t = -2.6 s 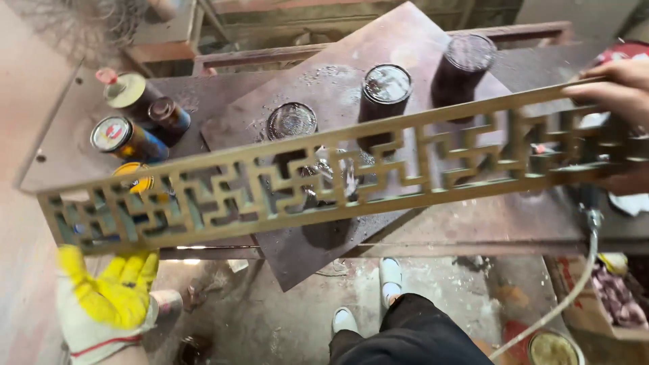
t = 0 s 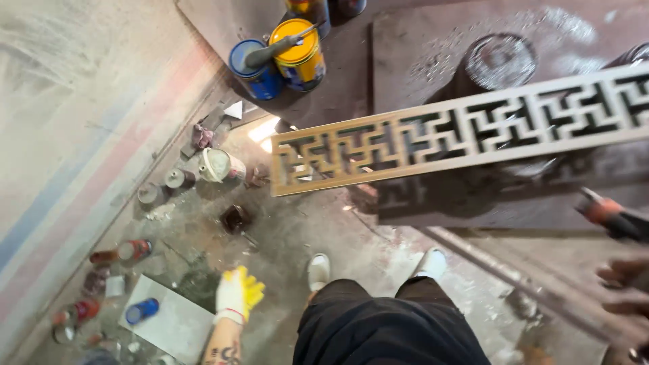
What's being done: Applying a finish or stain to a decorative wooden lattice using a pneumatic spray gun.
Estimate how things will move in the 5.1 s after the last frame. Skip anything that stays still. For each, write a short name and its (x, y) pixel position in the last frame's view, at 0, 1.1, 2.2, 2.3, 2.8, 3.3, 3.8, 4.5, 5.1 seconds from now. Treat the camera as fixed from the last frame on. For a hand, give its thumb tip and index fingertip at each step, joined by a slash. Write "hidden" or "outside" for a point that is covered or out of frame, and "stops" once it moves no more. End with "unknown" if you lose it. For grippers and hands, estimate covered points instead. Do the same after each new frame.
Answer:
wooden lattice panel: (507, 122) (507, 122) (448, 110) (429, 118) (470, 145) (466, 149) (435, 133) (416, 144) (545, 139)
pneumatic spray gun with metal cup: (627, 221) (401, 144) (431, 152) (422, 153) (371, 155) (369, 154) (451, 155) (428, 166) (602, 179)
left hand: (238, 270)/(241, 270) (299, 193)/(313, 203) (303, 138)/(312, 141) (300, 156)/(302, 150) (290, 187)/(302, 186) (290, 190)/(302, 185) (295, 186)/(301, 186) (294, 185)/(300, 185) (297, 191)/(301, 190)
right hand: (590, 314)/(591, 305) (350, 195)/(358, 211) (374, 192)/(377, 196) (370, 196)/(373, 205) (326, 194)/(327, 208) (325, 194)/(330, 202) (395, 189)/(399, 201) (377, 204)/(381, 212) (540, 211)/(541, 218)

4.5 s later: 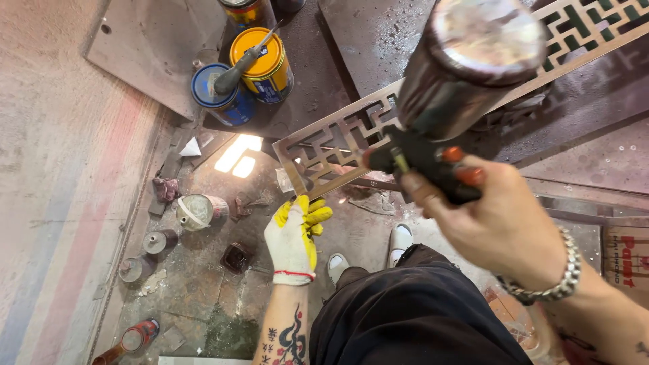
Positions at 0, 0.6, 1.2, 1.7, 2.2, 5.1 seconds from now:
wooden lattice panel: (406, 114) (560, 55) (602, 50) (565, 48) (540, 46) hidden
pneumatic spray gun with metal cup: (441, 132) (607, 79) outside (614, 65) (603, 65) outside
left hand: (298, 203)/(302, 200) (303, 207)/(305, 204) (299, 216)/(299, 212) (296, 210)/(299, 206) (281, 206)/(283, 205) unknown
right hand: (411, 189)/(415, 195) (559, 132)/(560, 139) (622, 113)/(625, 123) (576, 119)/(582, 138) (569, 113)/(575, 135) outside

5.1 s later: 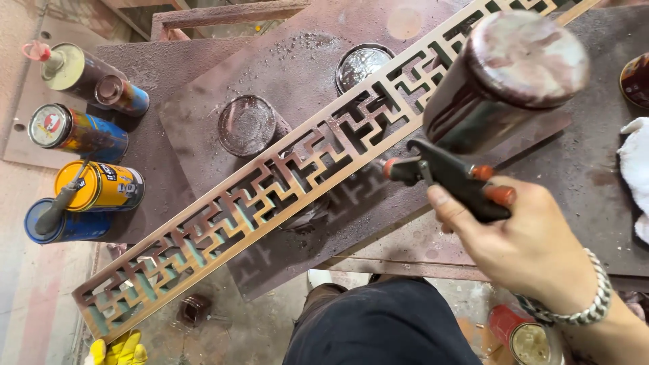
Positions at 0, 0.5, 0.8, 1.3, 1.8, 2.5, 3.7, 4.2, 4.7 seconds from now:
wooden lattice panel: hidden hidden hidden (327, 134) (245, 172) (211, 189) (233, 192) stops
pneumatic spray gun with metal cup: (467, 147) (467, 172) (575, 127) (506, 142) (172, 295) outside outside outside outside
right hand: (443, 200)/(452, 216) (443, 234)/(453, 247) (527, 165)/(537, 196) (469, 193)/(478, 221) (180, 343)/(196, 350) outside outside outside outside

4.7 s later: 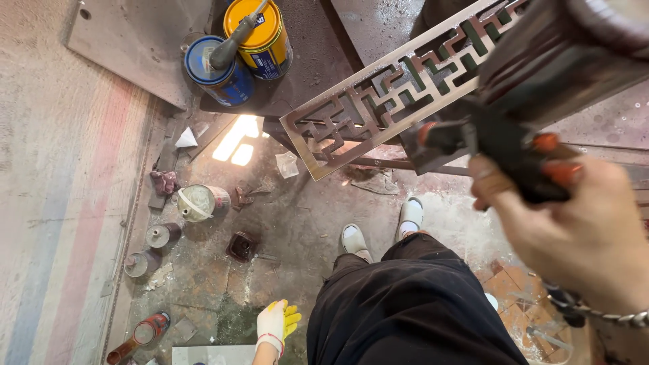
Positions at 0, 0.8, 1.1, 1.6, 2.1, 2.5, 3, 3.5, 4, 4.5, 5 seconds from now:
pneumatic spray gun with metal cup: (517, 120) (520, 115) (526, 123) (548, 126) (551, 129) (582, 116) (632, 86) (631, 85) (639, 96) (642, 96) outside
left hand: (282, 303)/(286, 302) (301, 307)/(305, 310) (297, 305)/(305, 328) (288, 302)/(301, 320) (290, 302)/(305, 321) (288, 297)/(301, 316) (286, 298)/(299, 320) (285, 297)/(300, 319) (286, 297)/(302, 314) (284, 297)/(299, 318) (285, 301)/(296, 317)
right hand: (478, 180)/(480, 179) (487, 175)/(488, 192) (497, 186)/(498, 198) (510, 187)/(509, 200) (516, 186)/(515, 197) (535, 181)/(526, 184) (571, 141)/(567, 153) (574, 135)/(570, 145) (582, 147)/(576, 163) (587, 144)/(582, 155) (616, 109)/(610, 115)

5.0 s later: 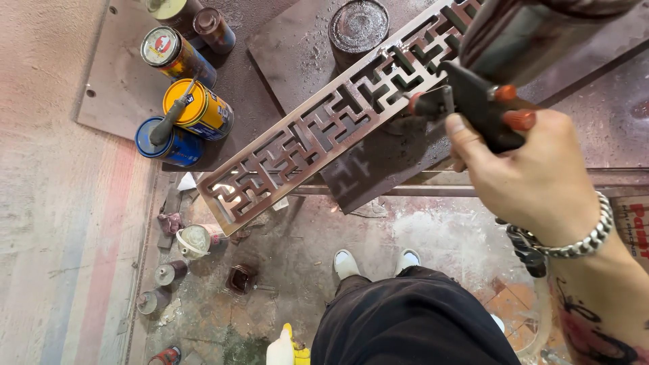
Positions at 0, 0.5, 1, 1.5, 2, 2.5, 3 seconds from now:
pneumatic spray gun with metal cup: (492, 79) (547, 61) (573, 60) (552, 43) (580, 36) (607, 41) (644, 19)
left hand: (283, 328)/(296, 343) (298, 323)/(311, 338) (315, 323)/(328, 338) (322, 320)/(340, 335) (351, 294)/(370, 312) (366, 285)/(385, 303) (366, 283)/(384, 301)
right hand: (449, 132)/(451, 136) (504, 118)/(507, 127) (530, 117)/(529, 126) (521, 98)/(524, 114) (556, 102)/(560, 119) (583, 103)/(587, 122) (609, 81)/(612, 97)

